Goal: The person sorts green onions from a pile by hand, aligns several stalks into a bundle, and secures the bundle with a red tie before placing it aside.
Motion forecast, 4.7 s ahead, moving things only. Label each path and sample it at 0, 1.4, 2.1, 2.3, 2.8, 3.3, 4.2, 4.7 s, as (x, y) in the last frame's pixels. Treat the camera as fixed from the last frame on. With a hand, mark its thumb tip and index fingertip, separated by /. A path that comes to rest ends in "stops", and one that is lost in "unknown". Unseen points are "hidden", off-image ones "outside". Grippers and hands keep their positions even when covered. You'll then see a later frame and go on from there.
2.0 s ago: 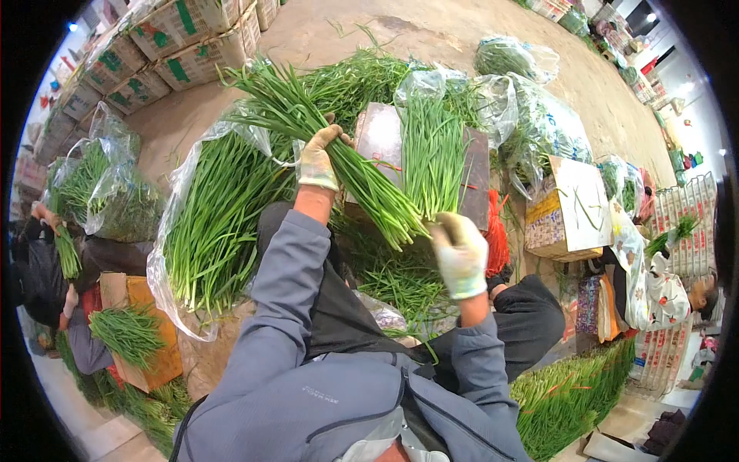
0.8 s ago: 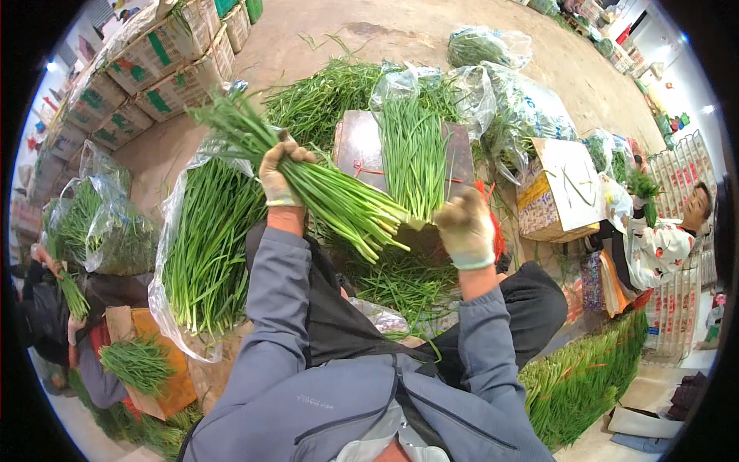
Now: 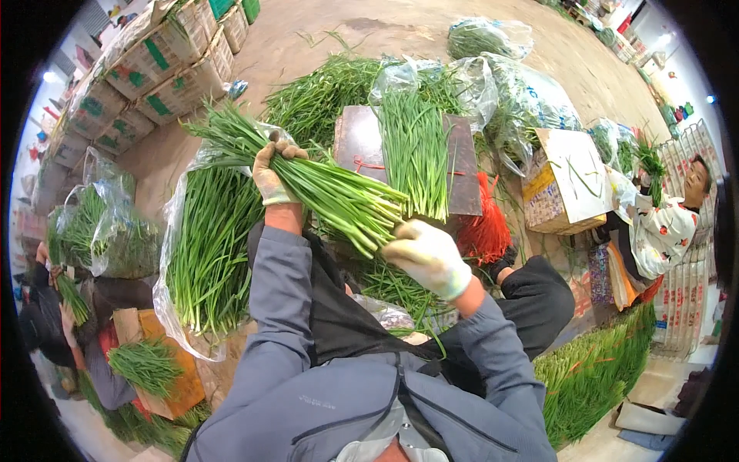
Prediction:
left hand: (267, 145)/(273, 136) (267, 157)/(273, 130) (280, 158)/(286, 130) (280, 159)/(288, 132) (258, 156)/(266, 160) (257, 154)/(266, 133) (272, 152)/(279, 131) (280, 149)/(288, 127)
right hand: (393, 261)/(393, 253) (407, 221)/(405, 207) (392, 220)/(383, 205) (393, 225)/(387, 205) (421, 239)/(415, 237) (411, 228)/(406, 229) (397, 254)/(398, 245) (380, 244)/(388, 222)

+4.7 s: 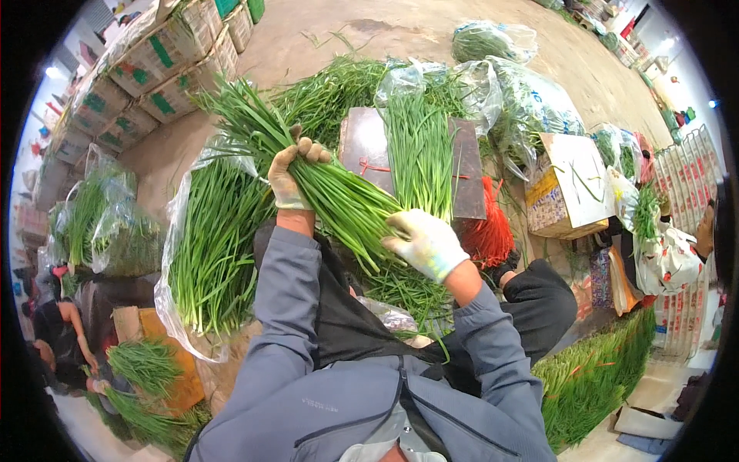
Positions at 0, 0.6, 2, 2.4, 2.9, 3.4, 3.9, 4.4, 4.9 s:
bunch of green onions: (312, 176) (312, 178) (305, 178) (307, 175) (398, 185) (375, 193) (347, 175) (364, 168) (408, 158)
left hand: (287, 151)/(295, 129) (287, 147)/(294, 127) (272, 149)/(280, 130) (300, 147)/(300, 132) (376, 168)/(393, 166) (378, 172)/(390, 162) (351, 159)/(359, 155) (372, 167)/(383, 163) (419, 218)/(426, 201)
right hand: (386, 247)/(394, 225) (397, 230)/(399, 219) (396, 254)/(403, 248) (379, 250)/(408, 201) (395, 234)/(390, 220) (410, 220)/(417, 211) (422, 303)/(423, 296) (385, 253)/(414, 202) (400, 217)/(427, 188)

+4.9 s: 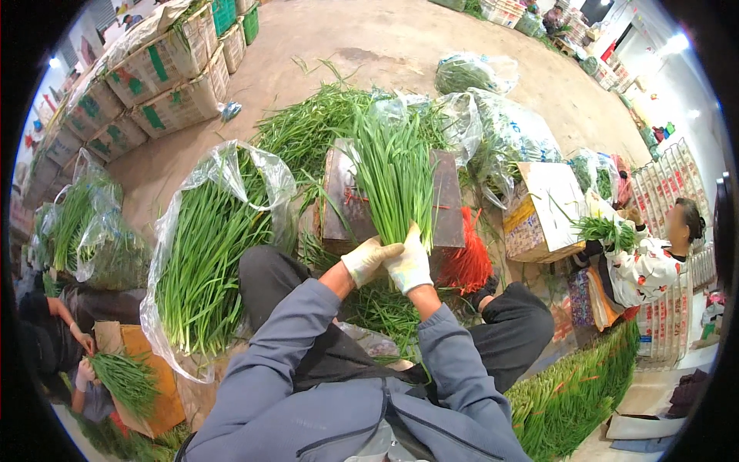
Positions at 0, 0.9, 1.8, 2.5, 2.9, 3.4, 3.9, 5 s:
bunch of green onions: (393, 191) (398, 202) (386, 195) (375, 202) (351, 204) (373, 202) (376, 196) (357, 196)
yellowed onion leaf: hidden hidden (446, 231) (427, 260) (508, 260) hidden hidden hidden
left hand: (403, 247)/(408, 231) (404, 266)/(414, 247) (395, 247)/(409, 241) (384, 229)/(407, 222) (372, 221)/(380, 220) (386, 228)/(394, 228) (395, 233)/(403, 228) (383, 225)/(388, 221)
right hand: (383, 246)/(410, 219) (394, 279)/(422, 243) (459, 225)/(453, 221) (432, 259)/(423, 256) (473, 295)/(459, 286) (410, 240)/(405, 238) (416, 235)/(408, 236) (402, 280)/(411, 267)

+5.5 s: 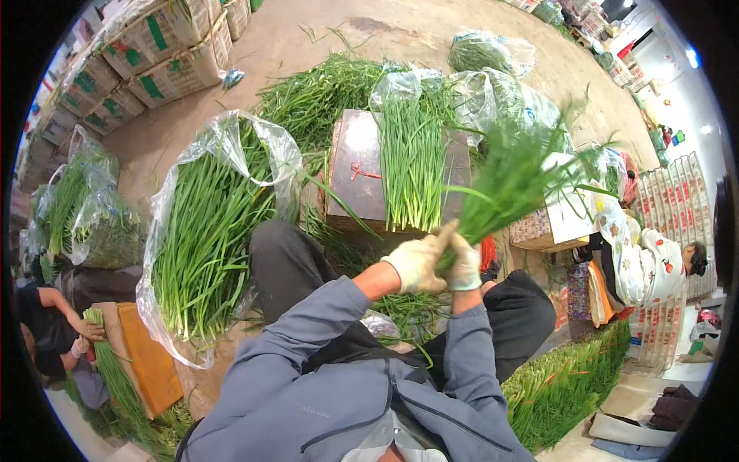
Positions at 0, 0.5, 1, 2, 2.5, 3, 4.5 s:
bunch of green onions: (499, 191) (484, 146) (401, 158) stops
bunch of green onions: hidden hidden hidden hidden (183, 252) (217, 236) (223, 241)
left hand: (442, 279)/(448, 220) (366, 203)/(361, 194) (383, 188)/(371, 185) (223, 258)/(208, 242) (179, 304)/(151, 279) (230, 326)/(203, 305) (191, 300)/(200, 300)
right hand: (452, 232)/(451, 220) (455, 163)/(459, 163) (403, 196)/(428, 182) (362, 226)/(364, 226) (280, 265)/(286, 251) (213, 274)/(214, 275) (243, 272)/(232, 266)

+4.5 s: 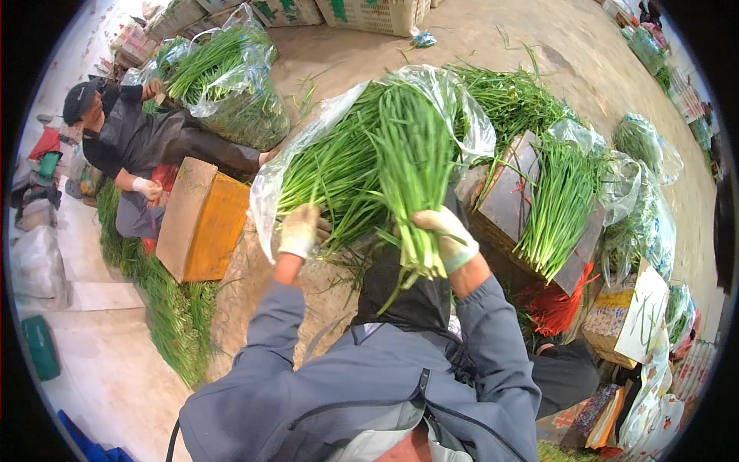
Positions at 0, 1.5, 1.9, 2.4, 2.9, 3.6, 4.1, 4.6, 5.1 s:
bunch of green onions: (413, 179) (467, 213) (472, 257) (560, 252) (513, 219) (522, 179) (502, 183) (491, 174) (500, 190)
left hand: (321, 206)/(327, 211) (479, 231)/(485, 220) (313, 115)/(343, 106) (301, 179)/(300, 180) (532, 241)/(532, 223) (532, 216)/(539, 216) (520, 198)/(526, 199) (510, 191)/(516, 190) (511, 187)/(515, 188)
right hand: (419, 216)/(402, 204) (457, 281)/(481, 236) (486, 315)/(482, 286) (536, 306)/(537, 268) (497, 284)/(524, 251) (531, 263)/(544, 239) (514, 252)/(524, 238) (506, 239)/(514, 221) (557, 253)/(540, 253)

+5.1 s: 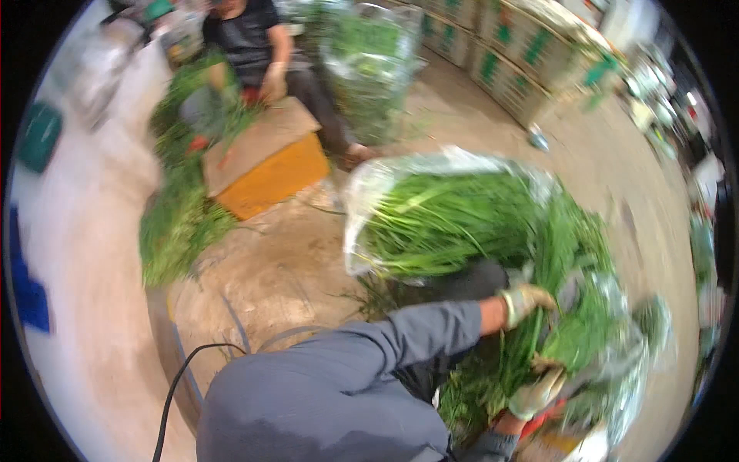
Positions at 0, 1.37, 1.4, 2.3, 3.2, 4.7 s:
bunch of green onions: (537, 295) (544, 272) (545, 268) (545, 245) (528, 261) (527, 262)
left hand: (547, 297)/(550, 299) (562, 218)/(565, 220) (561, 216)/(564, 219) (547, 178)/(548, 181) (547, 191)/(550, 196) (544, 203)/(545, 207)
right hand: (559, 364)/(545, 359) (519, 350)/(537, 335) (519, 348)/(535, 333) (542, 355)/(538, 336) (523, 349)/(530, 333) (512, 346)/(520, 335)

